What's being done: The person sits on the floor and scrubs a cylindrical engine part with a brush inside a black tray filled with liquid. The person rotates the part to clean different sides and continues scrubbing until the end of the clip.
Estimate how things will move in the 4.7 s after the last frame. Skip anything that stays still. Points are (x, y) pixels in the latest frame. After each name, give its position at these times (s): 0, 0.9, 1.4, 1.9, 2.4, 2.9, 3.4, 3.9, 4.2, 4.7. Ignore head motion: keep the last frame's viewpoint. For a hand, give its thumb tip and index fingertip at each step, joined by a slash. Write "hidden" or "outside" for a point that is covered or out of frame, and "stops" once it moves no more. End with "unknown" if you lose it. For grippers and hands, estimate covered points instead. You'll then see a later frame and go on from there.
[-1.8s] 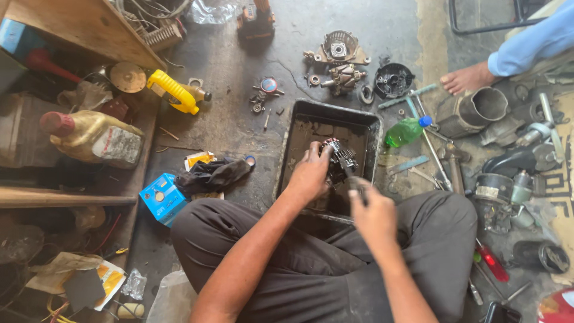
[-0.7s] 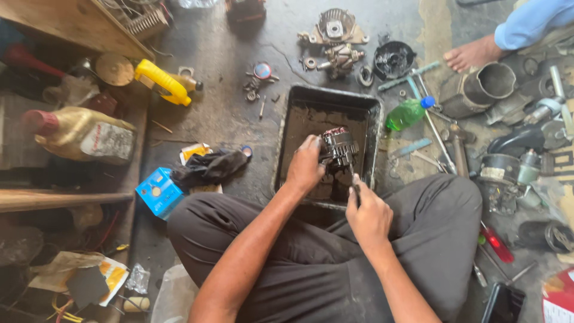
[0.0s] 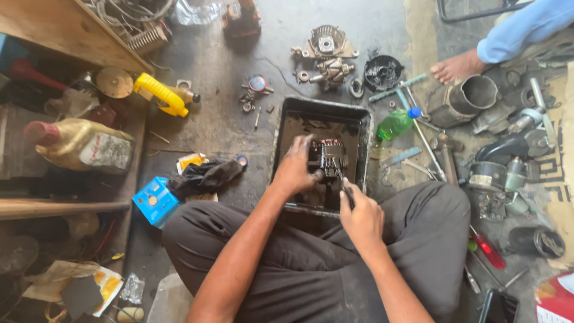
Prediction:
cylindrical metal alternator housing: (329, 158) (332, 154) (311, 143) (321, 149) (322, 148) (324, 151) (322, 148) (323, 149) (318, 151) (311, 157)
small black-handled brush: (345, 187) (332, 182) (327, 174) (330, 174) (326, 168) (325, 178) (327, 176) (329, 171) stops
left hand: (318, 171)/(308, 133) (321, 169)/(322, 131) (304, 158)/(300, 122) (310, 166)/(310, 127) (308, 166)/(313, 129) (310, 166)/(314, 127) (310, 169)/(310, 130) (311, 166)/(311, 128) (305, 167)/(309, 131) (308, 176)/(306, 138)
right hand: (342, 188)/(344, 175) (336, 188)/(336, 174) (331, 186)/(333, 178) (337, 184)/(339, 171) (322, 173)/(324, 161) (323, 180)/(323, 166) (328, 182)/(330, 170) (329, 178)/(332, 167) (331, 180)/(335, 171) (323, 180)/(329, 171)

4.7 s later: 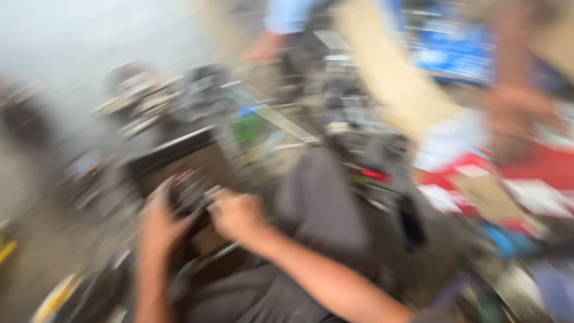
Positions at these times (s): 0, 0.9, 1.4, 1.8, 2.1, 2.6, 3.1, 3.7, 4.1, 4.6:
cylindrical metal alternator housing: (189, 193) (186, 186) (184, 184) (181, 180) (181, 182) (186, 177) (182, 180) (181, 183) (183, 185) (188, 186)
small black-handled brush: (212, 196) (207, 199) (194, 190) (217, 191) (221, 207) (197, 191) (206, 189) (214, 201) (219, 194) (238, 189)
left hand: (199, 211)/(172, 179) (196, 203)/(159, 169) (198, 200)/(162, 167) (196, 194)/(147, 171) (198, 195)/(147, 168) (205, 190)/(163, 165) (203, 192)/(157, 169) (199, 197)/(154, 166) (201, 198)/(158, 171) (203, 203)/(168, 162)
right hand: (212, 208)/(213, 196) (211, 205)/(205, 192) (208, 201)/(204, 189) (223, 199)/(222, 191) (225, 206)/(224, 197) (206, 205)/(202, 193) (205, 198)/(203, 187) (206, 198)/(203, 187) (210, 193)/(208, 183) (231, 199)/(230, 188)

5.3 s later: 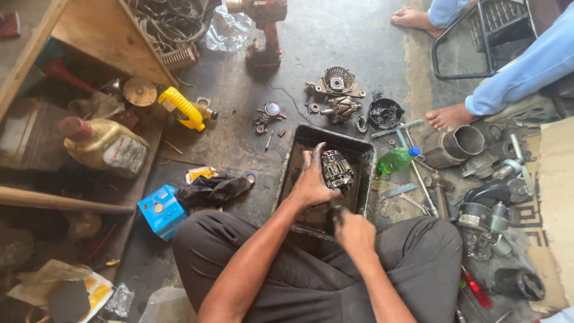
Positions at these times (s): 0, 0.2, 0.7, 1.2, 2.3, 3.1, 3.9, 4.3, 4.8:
cylindrical metal alternator housing: (336, 170) (327, 172) (330, 177) (334, 176) (326, 174) (329, 174) (342, 184) (339, 185) (336, 179)
small black-handled brush: (337, 212) (341, 209) (343, 194) (341, 204) (343, 211) (345, 208) (346, 207) (345, 207) (341, 207)
left hand: (339, 191)/(322, 143) (332, 193)/(317, 151) (337, 195)/(319, 157) (339, 192)/(323, 154) (331, 200)/(309, 155) (336, 200)/(313, 154) (344, 202)/(332, 160) (344, 204)/(332, 162) (336, 203)/(323, 161)
right hand: (336, 217)/(338, 212) (342, 217)/(346, 212) (337, 199)/(340, 188) (337, 201)/(340, 189) (347, 218)/(351, 214) (344, 217)/(347, 204) (344, 214)/(348, 202) (345, 213)/(348, 198) (339, 220)/(342, 208)

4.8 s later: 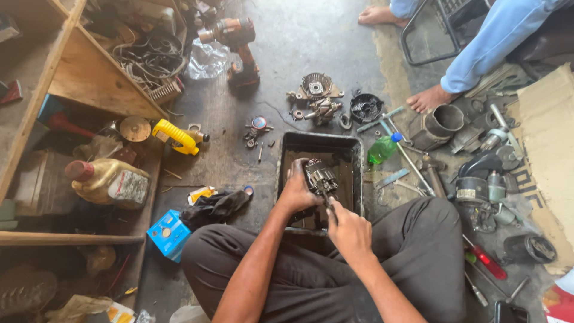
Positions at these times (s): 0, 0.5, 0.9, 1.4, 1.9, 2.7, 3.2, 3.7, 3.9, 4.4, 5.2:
cylindrical metal alternator housing: (320, 177) (315, 181) (309, 177) (314, 175) (315, 177) (312, 175) (310, 176) (316, 179) (318, 178) (315, 179) (318, 188)
small black-handled brush: (327, 202) (353, 196) (339, 201) (341, 198) (324, 199) (350, 182) (352, 196) (332, 195) (336, 205) (333, 193) (352, 181)
left hand: (324, 200)/(305, 162) (316, 208)/(303, 158) (310, 197)/(295, 156) (315, 192)/(299, 152) (313, 193)/(302, 156) (314, 189)/(300, 152) (322, 196)/(306, 158) (328, 197)/(313, 161) (329, 196)/(312, 161) (328, 197)/(311, 162) (313, 208)/(310, 156)
right hand: (328, 215)/(329, 203) (355, 204)/(357, 200) (344, 209)/(345, 203) (343, 210)/(344, 202) (322, 203)/(320, 187) (343, 186)/(344, 175) (350, 204)/(351, 193) (330, 200)/(332, 185) (331, 201)/(332, 185) (329, 194)/(329, 181) (348, 188)/(351, 175)

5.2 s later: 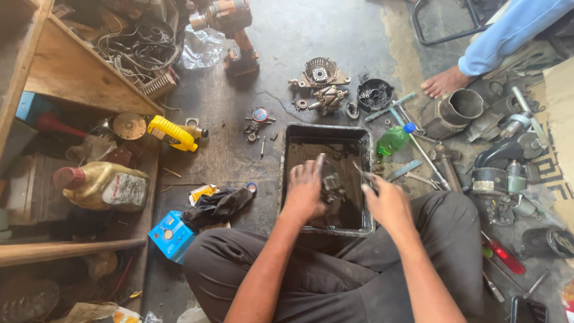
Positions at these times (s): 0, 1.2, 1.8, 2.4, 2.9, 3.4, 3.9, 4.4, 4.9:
cylindrical metal alternator housing: (330, 186) (318, 180) (326, 176) (328, 177) (328, 176) (332, 179) (333, 181) (319, 180) (319, 180)
small black-handled brush: (366, 178) (352, 200) (354, 208) (329, 191) (337, 191) (345, 202) (373, 199) (337, 189) (330, 188)
left hand: (325, 206)/(320, 152) (322, 200)/(306, 152) (332, 198)/(314, 149) (326, 188)/(316, 146) (330, 200)/(322, 148) (330, 198)/(323, 149) (345, 203)/(326, 158) (324, 196)/(303, 158) (332, 191)/(312, 150)
right hand: (362, 185)/(365, 171) (356, 207)/(359, 204) (355, 215)/(354, 204) (332, 205)/(330, 192) (339, 196)/(337, 188) (341, 200)/(340, 189) (371, 208)/(375, 202) (341, 200)/(340, 191) (339, 199)/(338, 186)

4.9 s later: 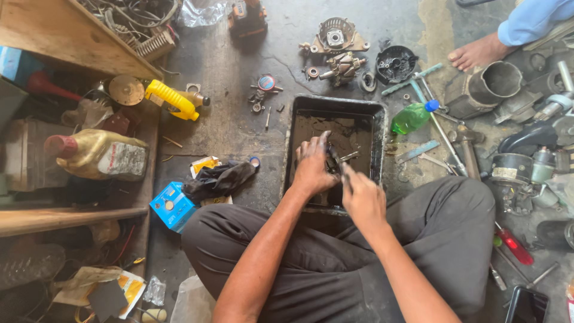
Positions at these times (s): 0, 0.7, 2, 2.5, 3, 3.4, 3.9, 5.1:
cylindrical metal alternator housing: (331, 161) (334, 163) (328, 155) (335, 155) (334, 157) (334, 157) (337, 155) (336, 150)
small black-handled brush: (342, 171) (345, 177) (352, 179) (360, 174) (362, 181) (368, 166) (369, 174) (372, 177)
left hand: (343, 174)/(325, 128) (344, 178)/(327, 126) (345, 174)/(331, 130) (357, 176)/(352, 137) (348, 179)/(350, 137) (347, 180)/(352, 140) (348, 174)/(356, 137) (347, 173)/(317, 131)
right hand: (351, 184)/(351, 170) (349, 187)/(347, 171) (359, 187)/(358, 181) (359, 184)/(360, 175) (366, 188)/(364, 175) (372, 189)/(371, 176) (369, 188)/(372, 172) (370, 185)/(375, 173)

